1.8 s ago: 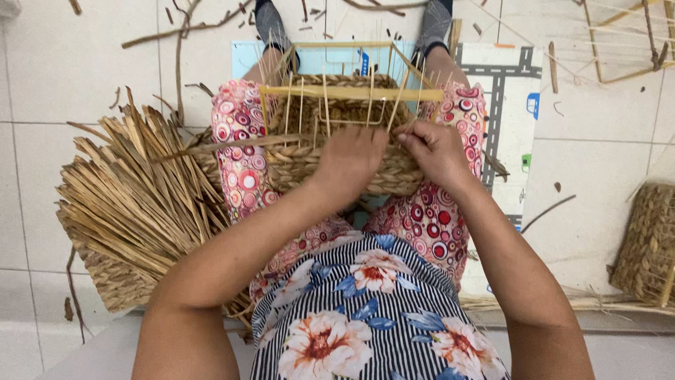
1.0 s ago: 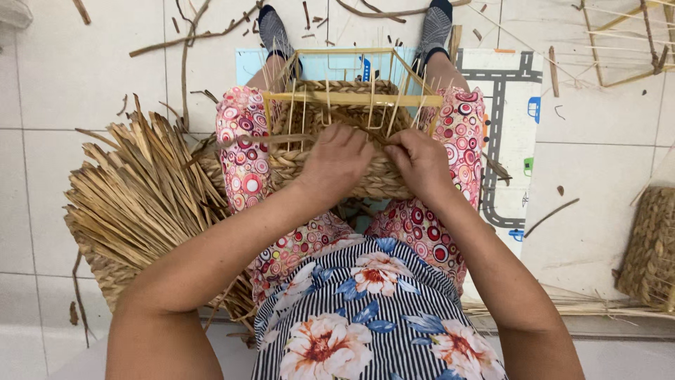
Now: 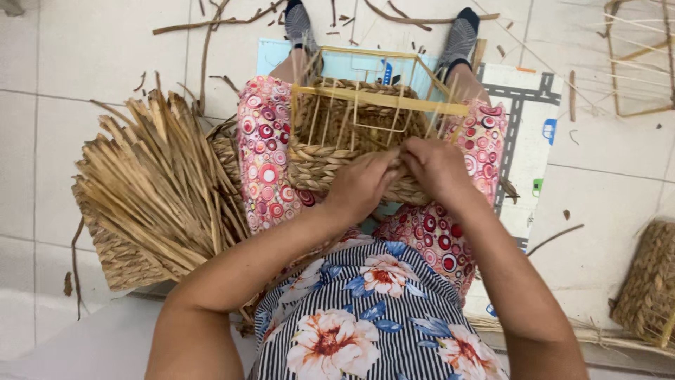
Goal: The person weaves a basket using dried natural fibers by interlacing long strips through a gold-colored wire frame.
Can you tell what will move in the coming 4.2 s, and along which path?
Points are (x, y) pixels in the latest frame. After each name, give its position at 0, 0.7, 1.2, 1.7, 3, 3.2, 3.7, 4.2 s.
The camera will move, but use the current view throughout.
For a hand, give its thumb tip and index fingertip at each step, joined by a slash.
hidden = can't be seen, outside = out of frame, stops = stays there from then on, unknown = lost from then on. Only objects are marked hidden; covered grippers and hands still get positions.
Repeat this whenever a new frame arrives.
partly woven basket with gold wire frame: (369, 129) (389, 137) (389, 130) (382, 134) (399, 135) (390, 138) (388, 129) (391, 131)
brown dried fiber strip: (308, 256) (364, 225) (366, 228) (360, 232) (343, 239) (338, 248) (339, 242) hidden
long pale dried fiber strip: hidden hidden hidden (38, 145) (275, 172) (266, 171) (267, 169) (267, 184)
left hand: (396, 173)/(398, 162) (291, 177)/(293, 178) (185, 205)/(180, 206) (96, 177)/(102, 179) (331, 185)/(322, 139) (421, 173)/(421, 159) (409, 168)/(404, 168) (417, 176)/(394, 165)
right hand: (405, 156)/(407, 153) (428, 151)/(429, 147) (439, 154)/(445, 151) (414, 153)/(419, 151) (427, 165)/(424, 159) (429, 165)/(438, 147) (418, 179)/(421, 175) (422, 145)/(427, 145)

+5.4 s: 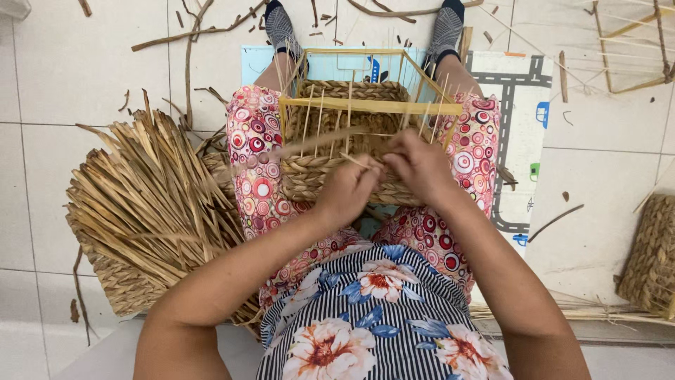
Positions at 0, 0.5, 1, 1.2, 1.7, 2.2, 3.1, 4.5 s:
partly woven basket with gold wire frame: (364, 132) (366, 127) (364, 129) (365, 129) (369, 130) (365, 123) (369, 139) (383, 124)
brown dried fiber strip: hidden (245, 181) (230, 188) (238, 186) (324, 231) (271, 258) (309, 222) (309, 222)
long pale dried fiber strip: (306, 145) (368, 180) (228, 162) (227, 153) (252, 132) (306, 150) (289, 90) (380, 95)
left hand: (380, 168)/(382, 173) (360, 168)/(357, 157) (340, 158)/(346, 151) (345, 157)/(347, 152) (355, 161)/(360, 155) (371, 146)/(369, 138) (363, 142)/(372, 139) (356, 89)/(349, 66)
right hand: (387, 155)/(393, 146) (386, 148)/(382, 143) (387, 152)/(388, 149) (366, 165)/(367, 153) (371, 156)/(375, 154) (385, 164)/(387, 150) (377, 166)/(377, 153) (390, 173)/(395, 167)

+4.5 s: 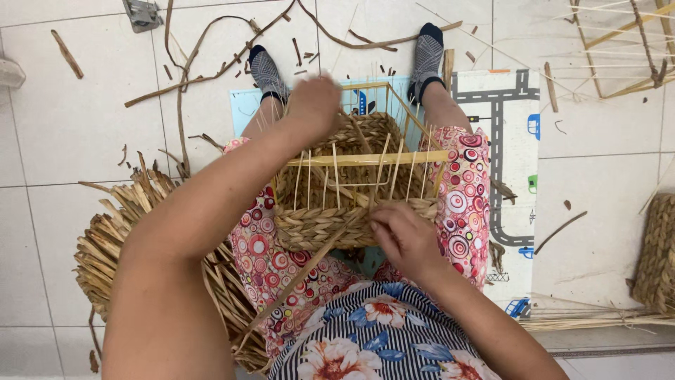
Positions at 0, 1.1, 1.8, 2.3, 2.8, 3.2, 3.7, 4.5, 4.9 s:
partly woven basket with gold wire frame: (359, 174) (353, 171) (353, 166) (349, 175) (343, 180) (345, 174) (349, 174) stops
brown dried fiber strip: (298, 278) (298, 278) (298, 278) (310, 264) (319, 251) (309, 259) (197, 251) (268, 266) (232, 225)
long pale dried fiber strip: (359, 132) (301, 110) (331, 183) (319, 253) (253, 304) (247, 253) (318, 189) (330, 239) (332, 246)
left hand: (334, 130)/(325, 107) (345, 177)/(354, 176) (289, 153)/(292, 150) (356, 221)/(345, 195) (315, 211)/(320, 203) (301, 205)/(304, 202) (293, 192)/(293, 190) (332, 199)/(336, 205) (311, 199)/(309, 197)
right hand: (371, 221)/(374, 215) (348, 201)/(336, 186) (350, 219)/(362, 214) (295, 354)/(266, 337) (329, 238)/(322, 231) (358, 197)/(353, 189) (359, 195)/(354, 186) (350, 195)/(351, 191) (335, 196)/(333, 193)

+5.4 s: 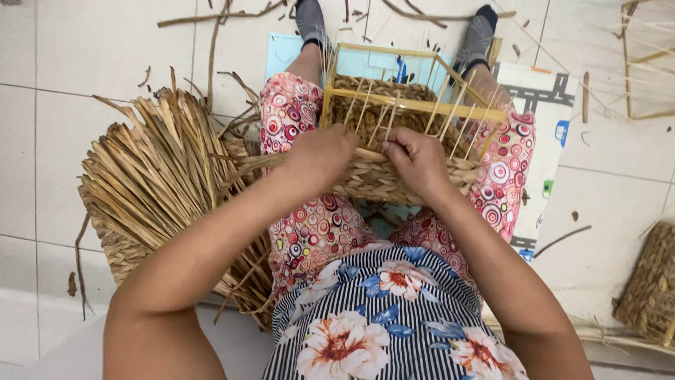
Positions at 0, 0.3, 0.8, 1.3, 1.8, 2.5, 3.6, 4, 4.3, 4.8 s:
brown dried fiber strip: (248, 163) (252, 170) (370, 139) (342, 181) (314, 223) (282, 112) (297, 137) (246, 159) (245, 163) (276, 184)
long pale dried fiber strip: (264, 160) (257, 161) (296, 96) (304, 132) (297, 105) (301, 97) (336, 184) (316, 213) (283, 196) (211, 160)
left hand: (337, 160)/(343, 145) (347, 155)/(342, 151) (362, 157)/(361, 131) (362, 173)/(367, 173) (348, 167)/(341, 153) (343, 152)/(335, 152) (347, 170)/(347, 167) (331, 153)/(324, 150) (323, 160)/(327, 149) (305, 150)/(306, 139)
right hand: (385, 147)/(384, 143) (360, 160)/(366, 149) (371, 156)/(376, 154) (357, 152)/(364, 152) (366, 144)/(364, 143) (348, 145)/(354, 149) (349, 153)/(352, 152) (351, 145)/(348, 145) (353, 144)/(350, 140) (335, 154)/(341, 151)

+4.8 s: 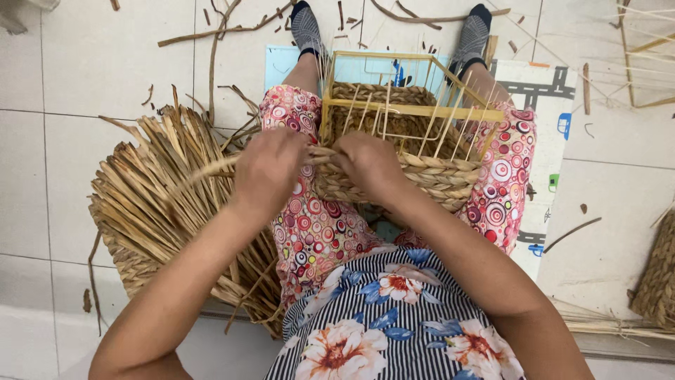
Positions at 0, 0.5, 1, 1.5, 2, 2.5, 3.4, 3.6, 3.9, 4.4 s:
brown dried fiber strip: (275, 190) (307, 210) (302, 204) (266, 170) (224, 131) (313, 118) (305, 144) (258, 152) (356, 197) (334, 197)
long pale dried fiber strip: (211, 169) (294, 94) (277, 110) (259, 153) (286, 158) (312, 163) (295, 166) (302, 165) (287, 169) (322, 74)
left hand: (303, 156)/(303, 145) (337, 154)/(342, 147) (319, 157)/(309, 130) (325, 190)/(313, 165) (308, 153)/(306, 146) (307, 137)/(306, 125) (298, 126)/(297, 118) (272, 147)/(277, 146) (312, 175)/(313, 177) (324, 135)/(322, 130)
right hand: (333, 159)/(338, 155) (343, 167)/(347, 161) (339, 166)/(330, 153) (336, 143)/(331, 139) (322, 159)/(328, 153) (329, 150)/(329, 142) (332, 155)/(325, 137) (330, 155)/(318, 138) (326, 168)/(323, 161) (333, 175)/(327, 169)

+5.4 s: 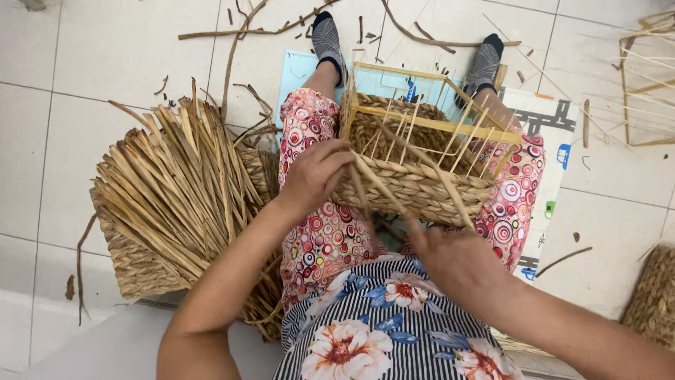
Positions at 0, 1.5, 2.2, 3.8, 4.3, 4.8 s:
long pale dried fiber strip: (406, 211) (407, 229) (407, 223) stops
long tan dried fiber strip: hidden hidden hidden (431, 161) (476, 195) (482, 201)
left hand: (346, 156)/(350, 146) (351, 155)/(346, 153) (226, 147)/(231, 138) (286, 140)/(290, 133) (365, 174)/(368, 165) (362, 166)/(365, 160)
right hand: (429, 255)/(409, 217) (477, 156)/(498, 126) (416, 174)/(425, 178) (552, 184)/(572, 157) (387, 179)/(386, 166) (375, 171)/(380, 165)

